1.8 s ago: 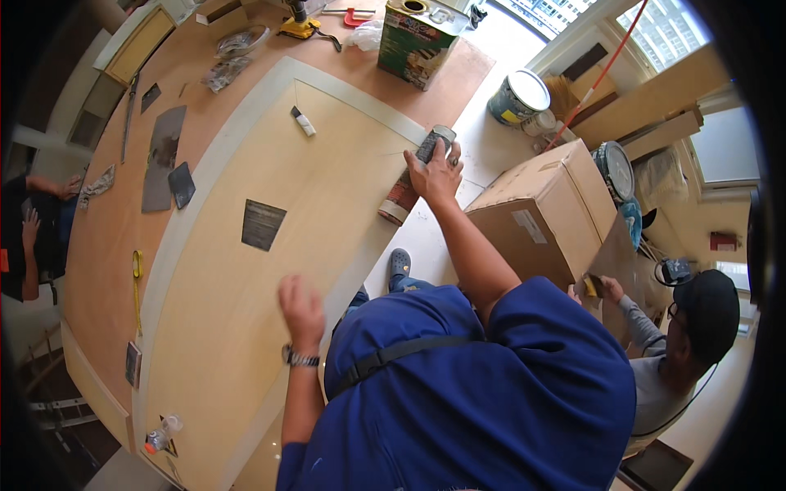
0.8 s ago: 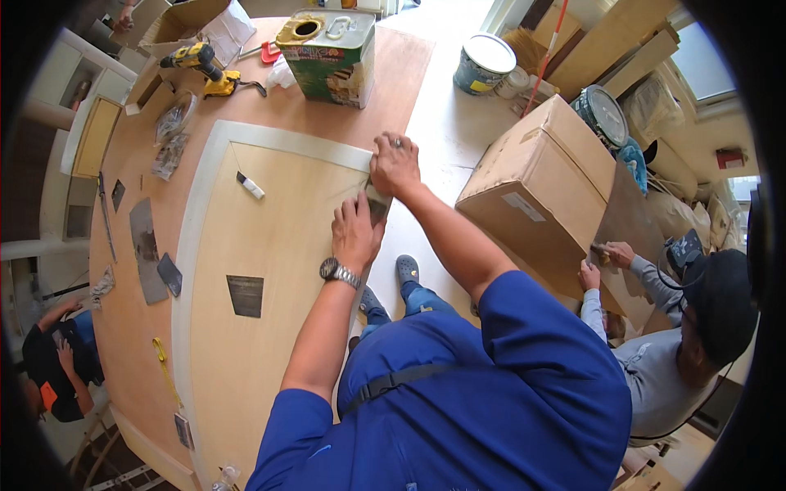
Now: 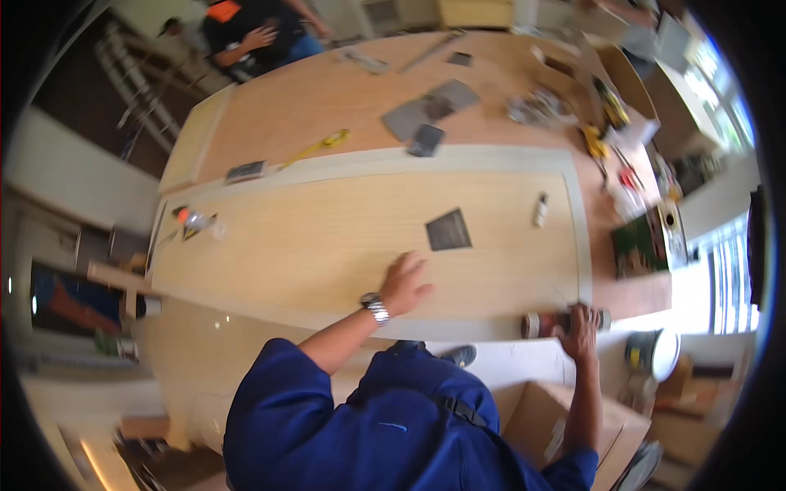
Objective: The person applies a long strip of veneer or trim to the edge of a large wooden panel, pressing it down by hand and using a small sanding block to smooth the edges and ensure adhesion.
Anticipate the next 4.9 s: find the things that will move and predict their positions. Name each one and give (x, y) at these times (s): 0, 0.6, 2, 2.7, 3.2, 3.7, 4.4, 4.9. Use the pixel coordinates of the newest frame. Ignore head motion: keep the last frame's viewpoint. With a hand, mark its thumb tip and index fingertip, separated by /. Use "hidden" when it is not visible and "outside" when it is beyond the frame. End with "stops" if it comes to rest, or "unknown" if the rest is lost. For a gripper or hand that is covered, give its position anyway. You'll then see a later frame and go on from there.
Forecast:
red and gray cylindrical sanding block: (565, 323) (501, 325) (526, 327) (562, 331) (519, 329) (533, 330) (470, 322) (406, 331)
left hand: (433, 289)/(424, 262) (351, 284)/(333, 260) (315, 252)/(301, 235) (312, 253)/(298, 236) (313, 253)/(299, 237) (315, 255)/(301, 237) (318, 254)/(302, 237) (296, 302)/(274, 289)
right hand: (557, 327)/(573, 307) (484, 344)/(489, 317) (536, 316)/(563, 331) (576, 315)/(598, 332) (532, 314)/(558, 330) (547, 315)/(572, 333) (466, 345)/(463, 310) (401, 349)/(391, 322)

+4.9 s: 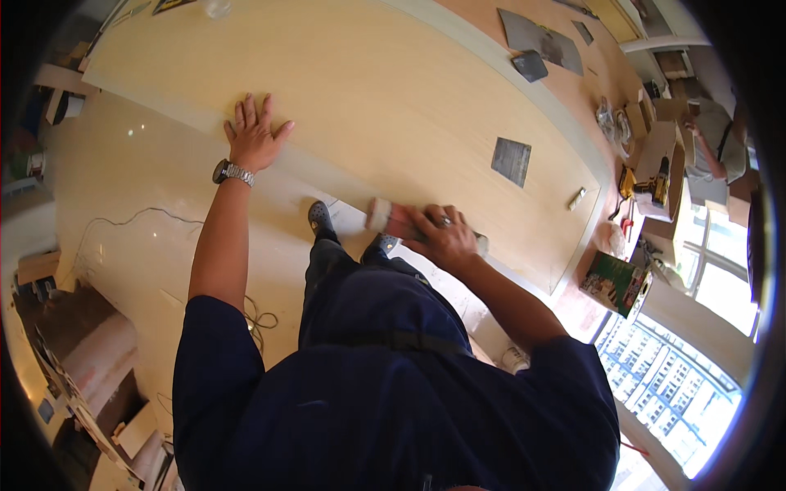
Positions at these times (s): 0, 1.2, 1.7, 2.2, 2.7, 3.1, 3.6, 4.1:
red and gray cylindrical sanding block: (425, 228) (323, 160) (442, 226) (427, 219) (224, 109) (377, 187) (232, 117) (194, 98)
left hand: (287, 125)/(263, 96) (273, 103)/(274, 98) (254, 119)/(232, 104) (246, 102)/(233, 108) (182, 86)/(174, 78) (181, 95)/(171, 80) (148, 82)/(145, 73) (148, 80)/(150, 80)
right hand: (409, 245)/(413, 210) (309, 177)/(310, 140) (428, 240)/(429, 206) (410, 236)/(414, 196) (206, 132)/(210, 100) (363, 203)/(363, 166) (220, 134)/(222, 97) (185, 112)/(190, 81)

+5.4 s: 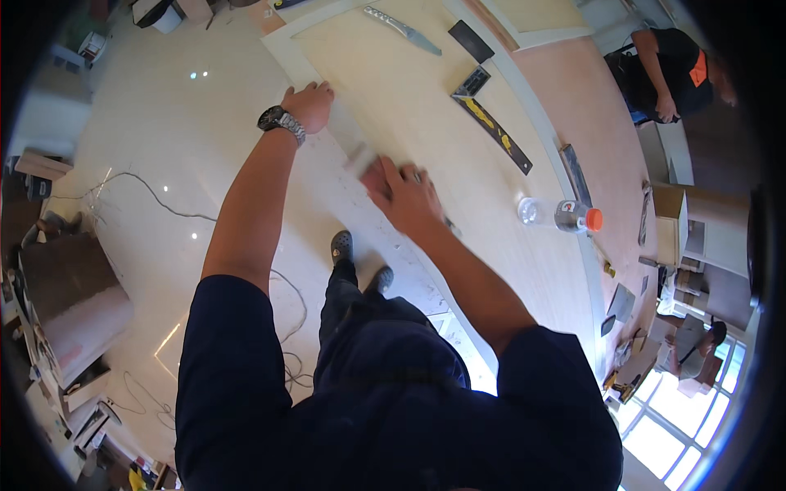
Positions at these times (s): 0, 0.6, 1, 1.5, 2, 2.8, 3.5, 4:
red and gray cylindrical sanding block: (398, 190) (421, 221) (319, 82) (320, 82) (307, 63) (299, 52) (299, 54) (305, 74)
left hand: (314, 110)/(327, 96) (315, 102)/(326, 96) (262, 41)/(273, 35) (264, 42)/(275, 43) (251, 38)/(281, 49) (257, 36)/(287, 58) stops
right hand: (374, 195)/(388, 158) (402, 230)/(418, 192) (300, 90)/(318, 60) (301, 89)/(321, 60) (287, 69)/(309, 44) (279, 61)/(302, 36) (279, 56)/(302, 35) (282, 75)/(308, 56)

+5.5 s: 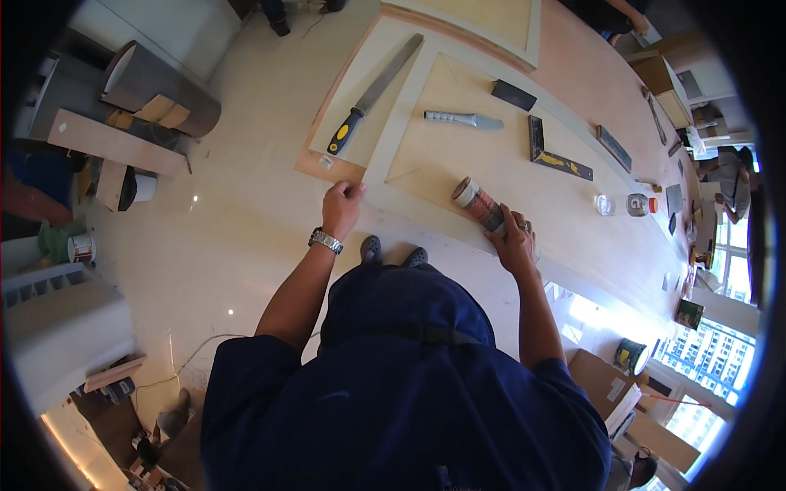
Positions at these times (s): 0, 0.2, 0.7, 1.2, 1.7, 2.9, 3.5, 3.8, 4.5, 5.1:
red and gray cylindrical sanding block: (490, 212) (465, 207) (405, 198) (419, 200) (403, 190) (452, 220) (415, 202) (440, 214) (436, 206) (538, 254)
left hand: (364, 185)/(356, 196) (342, 193)/(344, 204) (309, 290)/(312, 296) (324, 286)/(321, 293) (324, 310)/(323, 312) (445, 235)/(470, 214) (407, 216)/(431, 190) (430, 228)/(455, 203) (427, 216)/(460, 200) (532, 264)/(555, 251)
right hand: (489, 235)/(505, 205) (468, 233)/(478, 197) (407, 215)/(400, 182) (425, 219)/(416, 189) (414, 210)/(409, 177) (534, 259)/(529, 264) (537, 256)/(534, 259) (532, 251)/(528, 260) (531, 247)/(524, 254) (527, 289)/(517, 250)

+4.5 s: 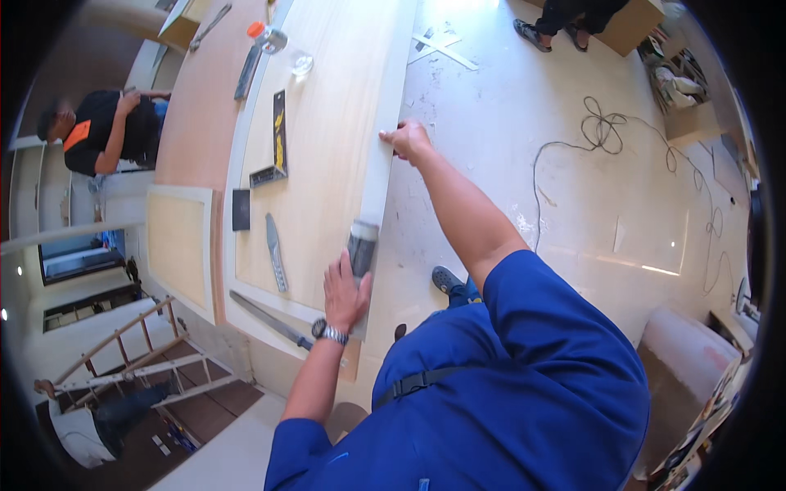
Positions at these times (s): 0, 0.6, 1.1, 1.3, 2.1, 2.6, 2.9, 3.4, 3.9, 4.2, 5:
red and gray cylindrical sanding block: (356, 270) (380, 129) (387, 121) (378, 170) (377, 147) (402, 21) outside outside outside outside outside
left hand: (369, 275)/(344, 248) (393, 133)/(369, 110) (402, 120)/(373, 100) (393, 174)/(366, 150) (389, 153)/(365, 128) (412, 28)/(392, 14) (416, 6)/outside outside outside outside outside
right hand: (379, 133)/(394, 133) (424, 128)/(386, 152) (441, 105)/(394, 125) (434, 98)/(394, 119) (400, 159)/(387, 154) (376, 163)/(382, 162) (382, 159)/(385, 161) (402, 36)/(411, 43) (404, 42)/(407, 57) outside outside

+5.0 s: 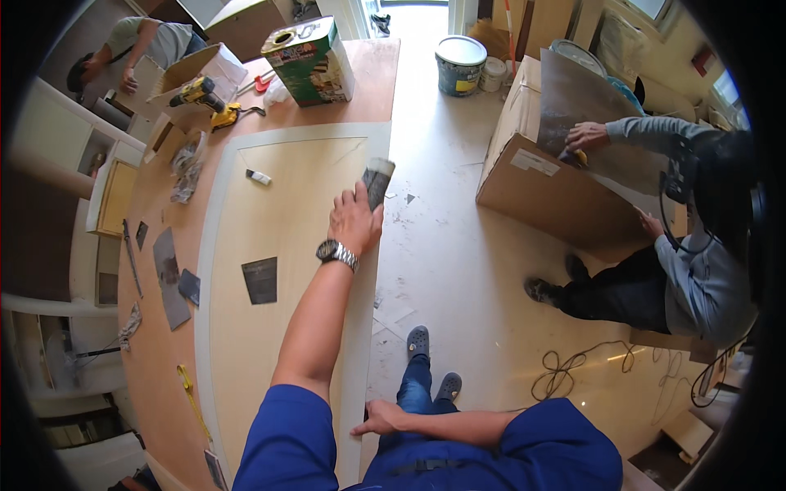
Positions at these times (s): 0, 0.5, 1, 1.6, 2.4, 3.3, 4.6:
red and gray cylindrical sanding block: (367, 199) (378, 128) (310, 215) (311, 252) stops
left hand: (380, 209)/(359, 184) (390, 137)/(370, 119) (322, 219)/(295, 200) outside outside unknown
right hand: (353, 429)/(360, 417) (360, 436)/(378, 420) (357, 425)/(370, 409) (355, 386)/(359, 383) (355, 354)/(360, 348) (360, 372)/(367, 370) (357, 387)/(366, 381)

